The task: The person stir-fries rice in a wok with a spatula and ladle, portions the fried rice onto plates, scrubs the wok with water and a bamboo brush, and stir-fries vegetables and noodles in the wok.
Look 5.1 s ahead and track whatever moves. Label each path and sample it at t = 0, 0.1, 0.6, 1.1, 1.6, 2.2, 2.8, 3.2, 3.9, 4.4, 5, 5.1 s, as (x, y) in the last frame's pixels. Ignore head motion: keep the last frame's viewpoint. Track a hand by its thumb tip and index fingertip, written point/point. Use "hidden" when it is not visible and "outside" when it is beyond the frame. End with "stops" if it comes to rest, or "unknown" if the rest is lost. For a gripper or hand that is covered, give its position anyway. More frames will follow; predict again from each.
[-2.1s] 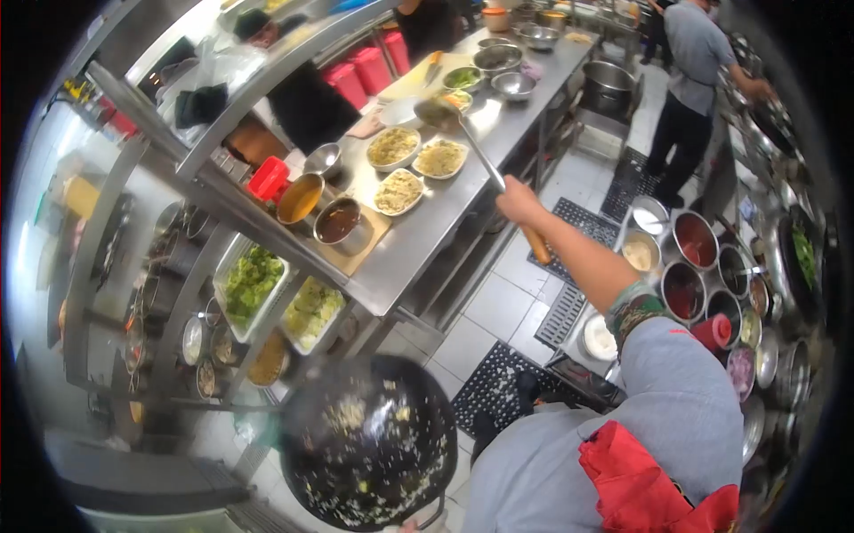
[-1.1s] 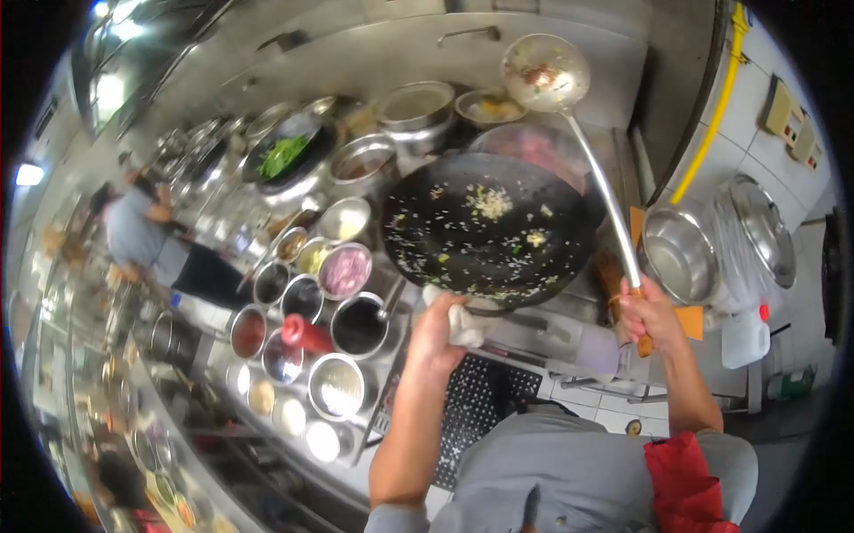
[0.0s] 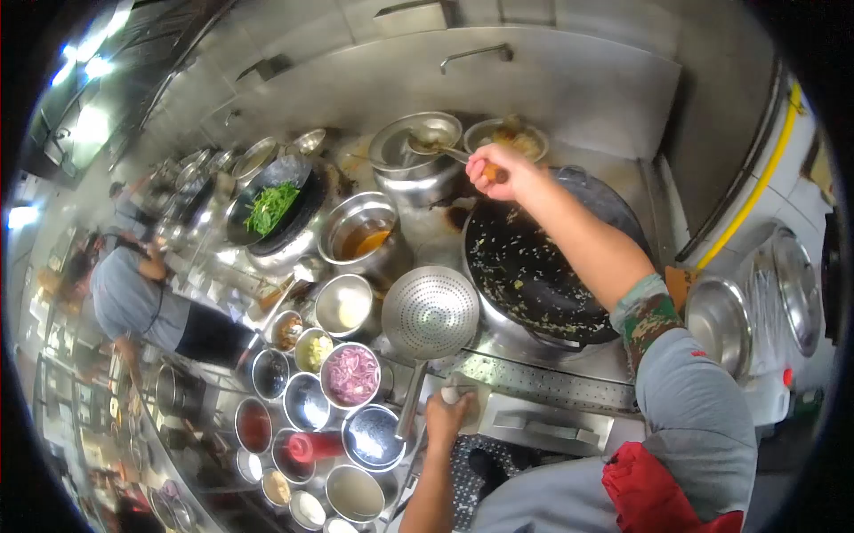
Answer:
steel ladle with wooden handle: (456, 155) (474, 153) (611, 238) (675, 301) (531, 164) (440, 160) (585, 216) (607, 323) (529, 286) (549, 290) (528, 283) (529, 283)
bamboo wok brush: (648, 381) (648, 381) (648, 381) (648, 381) (648, 381) (648, 381) (648, 381) (664, 378) (692, 373) (600, 245) (582, 268) (596, 254)
left hand: (473, 402)/(453, 390) (471, 399)/(437, 382) (526, 425)/(534, 429) (523, 422)/(530, 425) (486, 468)/(477, 462) (538, 449)/(532, 436) (540, 457)/(530, 441) (574, 403)/(587, 392) (483, 321)/(474, 305) (519, 306)/(504, 301) (491, 296)/(479, 286) (487, 295)/(479, 285)
right hand: (469, 159)/(475, 159) (494, 155)/(500, 157) (658, 278)/(654, 270) (702, 399)/(710, 361) (570, 225)/(561, 201) (465, 148)/(467, 149) (632, 238)/(629, 245) (640, 361)/(621, 366) (712, 429)/(703, 396) (628, 270)/(624, 265) (615, 284)/(611, 281) (620, 277)/(615, 274)

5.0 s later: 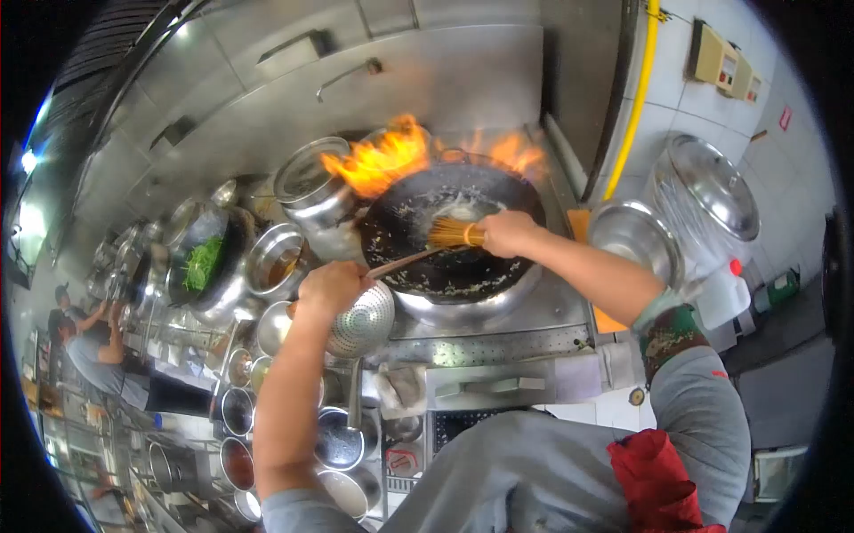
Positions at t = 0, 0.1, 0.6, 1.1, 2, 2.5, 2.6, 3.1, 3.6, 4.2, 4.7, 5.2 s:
steel ladle with wooden handle: (404, 261) (407, 262) (383, 241) (395, 275) (385, 242) (373, 263) (372, 267) (381, 269) (389, 242) (462, 261) (465, 261) (452, 250)
bamboo wok brush: (464, 235) (472, 218) (491, 225) (517, 200) (501, 239) (508, 172) (498, 190) (533, 187) (521, 207) (527, 200) (492, 199) (522, 195)
left hand: (372, 281)/(363, 277) (371, 282)/(364, 276) (344, 255)/(335, 249) (340, 343)/(332, 338) (361, 320)/(345, 311) (350, 351)/(340, 352) (350, 353)/(339, 355) (342, 345)/(330, 351) (370, 331)/(359, 337) (449, 337)/(451, 341) (447, 331)/(452, 335) (423, 323)/(433, 340)
right hand: (494, 238)/(491, 237) (494, 230)/(491, 230) (519, 232)/(521, 228) (539, 206)/(536, 198) (544, 253)/(533, 224) (561, 210)/(551, 193) (554, 213)/(542, 195) (573, 205)/(562, 189) (563, 220)/(553, 208) (561, 232)/(557, 211) (533, 235)/(530, 214) (555, 232)/(553, 207)

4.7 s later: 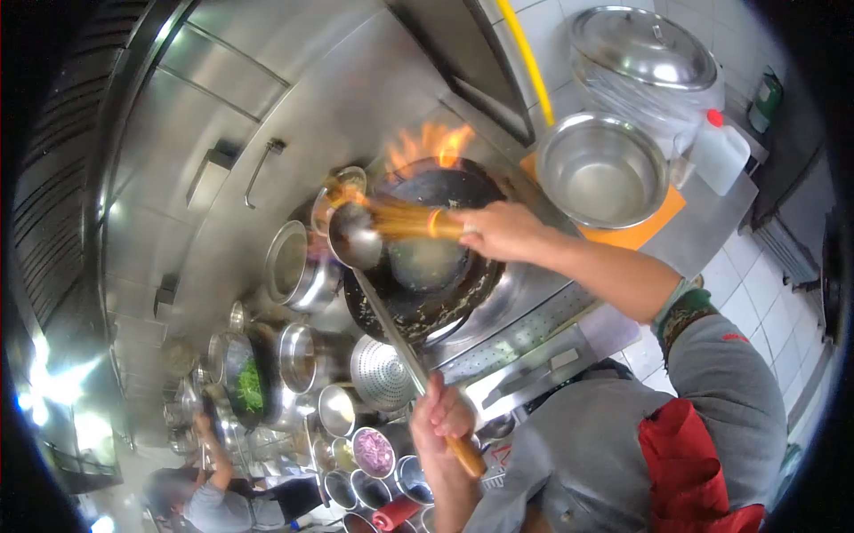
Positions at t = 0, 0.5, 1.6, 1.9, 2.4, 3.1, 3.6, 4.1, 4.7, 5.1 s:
steel ladle with wooden handle: (395, 333) (374, 335) (602, 202) (621, 180) stops
bamboo wok brush: (420, 221) (439, 206) (446, 223) (412, 240) (408, 215) (395, 231) (425, 296) (452, 255) (452, 244) (433, 291)
left hand: (425, 386)/(430, 388) (395, 395)/(412, 403) (638, 227)/(630, 230) (555, 307)/(536, 294) (462, 325)/(452, 328) (467, 317)/(460, 321) (458, 326)/(451, 329) (466, 315)/(458, 321) (467, 335)/(451, 327) (463, 321)/(453, 319)
right hand: (469, 242)/(458, 219) (482, 233)/(471, 204) (471, 203)/(464, 188) (435, 222)/(436, 213) (436, 201)/(424, 193) (415, 218)/(413, 219) (461, 281)/(449, 264) (485, 245)/(473, 229) (484, 232)/(470, 219) (472, 271)/(457, 260)

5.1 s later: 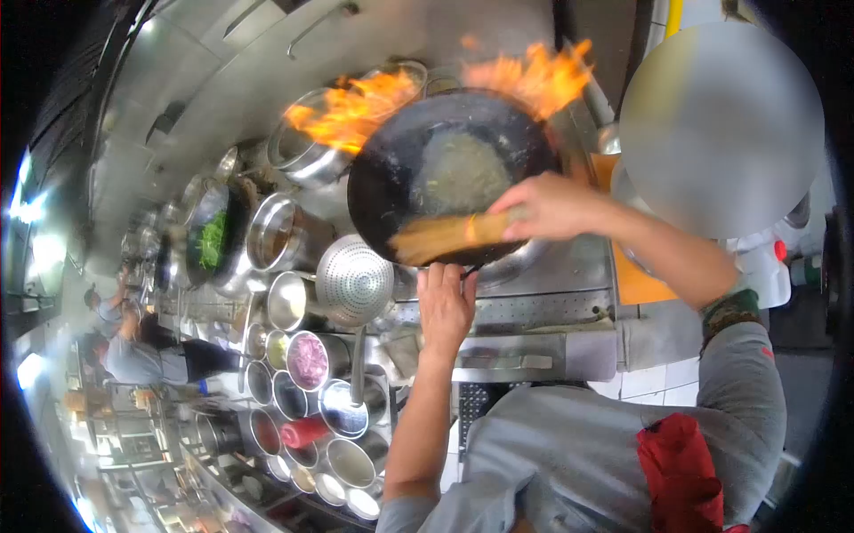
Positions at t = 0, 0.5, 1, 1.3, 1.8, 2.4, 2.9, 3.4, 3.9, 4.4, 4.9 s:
black wok: (454, 180) (457, 177) (452, 179) (452, 181) (449, 179) (449, 179) (449, 179) (449, 179) (449, 179) (453, 178) (447, 207)
bamboo wok brush: (456, 233) (444, 185) (517, 216) (543, 197) (527, 177) (495, 226) (514, 141) (497, 165) (486, 145) (456, 135) (484, 107)
off-white cloth: (398, 352) (398, 352) (398, 352) (398, 352) (398, 352) (398, 352) (399, 354) (407, 355) (402, 336) (433, 288) (423, 318)
left hand: (470, 280)/(460, 273) (473, 276)/(461, 274) (469, 275)/(461, 271) (470, 280)/(462, 274) (457, 318)/(445, 293) (393, 377)/(375, 363) (399, 362)/(370, 350) (408, 356)/(392, 345) (370, 336)/(393, 318) (414, 261)/(440, 263) (421, 312)/(431, 297)
right hand: (511, 236)/(499, 214) (474, 203)/(470, 190) (561, 202)/(544, 179) (579, 179)/(564, 157) (563, 185)/(549, 156) (536, 234)/(525, 203) (533, 157)/(535, 149) (522, 177)/(523, 171) (517, 153)/(512, 134) (493, 142)/(491, 131) (533, 128)/(529, 103)

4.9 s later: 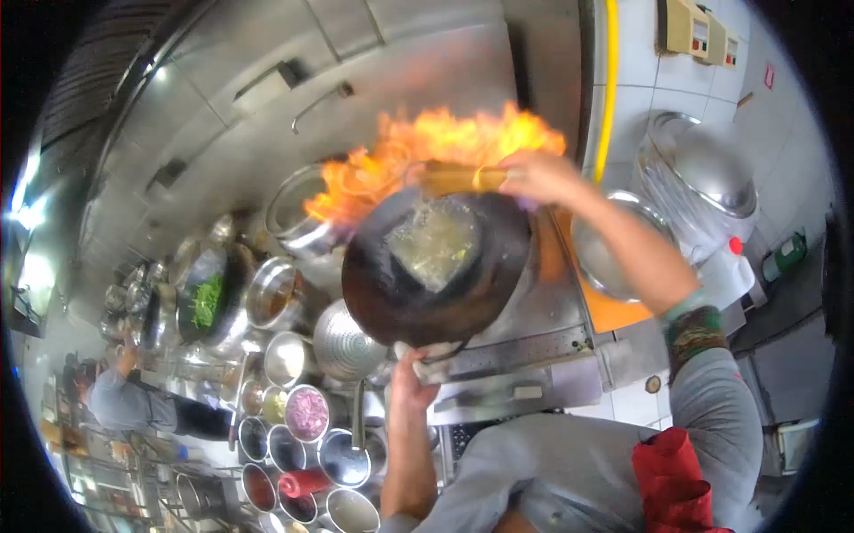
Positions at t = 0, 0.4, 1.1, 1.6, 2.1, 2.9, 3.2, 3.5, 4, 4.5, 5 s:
black wok: (436, 265) (365, 240) (278, 183) (290, 138) (402, 236) (432, 253) (439, 252) stops
steel ladle with wooden handle: (606, 224) (606, 224) (606, 224) (606, 224) (628, 242) (323, 181) (305, 212) (297, 203) (419, 182) (576, 206) (626, 228)
bamboo wok brush: (464, 177) (584, 249) (576, 323) (565, 316) stops
off-white cloth: (420, 362) (361, 330) (273, 216) (296, 166) (386, 316) (432, 341) (400, 400) stops
left hand: (421, 351)/(428, 340) (349, 309)/(361, 303) (283, 209)/(274, 217) (305, 167)/(286, 173) (370, 304)/(384, 298) (427, 322)/(436, 320) (407, 393)/(399, 393) (411, 396)/(402, 397) (412, 397)/(401, 400) (400, 406)/(381, 418) (391, 405)/(385, 405)
right hand: (504, 188)/(500, 170) (632, 288)/(635, 254) (591, 365)/(605, 345) (579, 358)/(598, 327) (679, 306)/(680, 296) (349, 199)/(349, 198) (312, 224)/(313, 224) (305, 187)/(310, 186) (463, 174)/(451, 185) (660, 253)/(635, 224) (683, 287)/(672, 259)

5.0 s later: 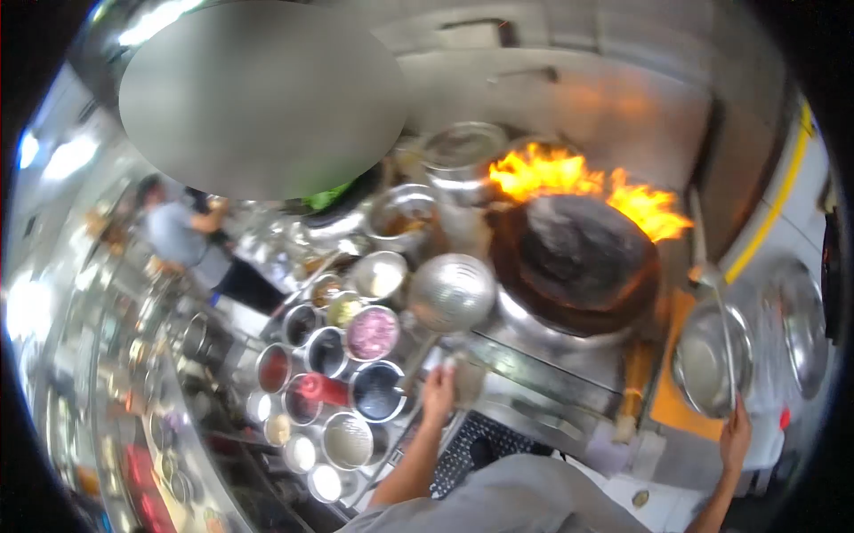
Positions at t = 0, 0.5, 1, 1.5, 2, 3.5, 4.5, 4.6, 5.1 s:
black wok: (574, 264) (574, 264) (574, 264) (574, 264) (574, 264) (575, 265) (568, 222) (565, 206) (532, 179)
bamboo wok brush: (634, 389) (641, 386) (571, 301) (570, 231) (553, 241) (627, 243) (739, 227) (750, 249) (795, 264)
left hand: (448, 369)/(440, 366) (473, 374)/(454, 356) (468, 375)/(456, 365) (465, 389)/(434, 363) (442, 394)/(420, 359) (594, 342)/(576, 339) (601, 268)/(577, 269) (597, 238)/(572, 244) (536, 185)/(520, 205)
right hand: (731, 427)/(739, 396) (634, 416)/(644, 407) (598, 316)/(604, 305) (588, 256)/(588, 243) (574, 270)/(572, 248) (639, 256)/(641, 250) (769, 283)/(771, 252) (780, 316)/(785, 282) unknown

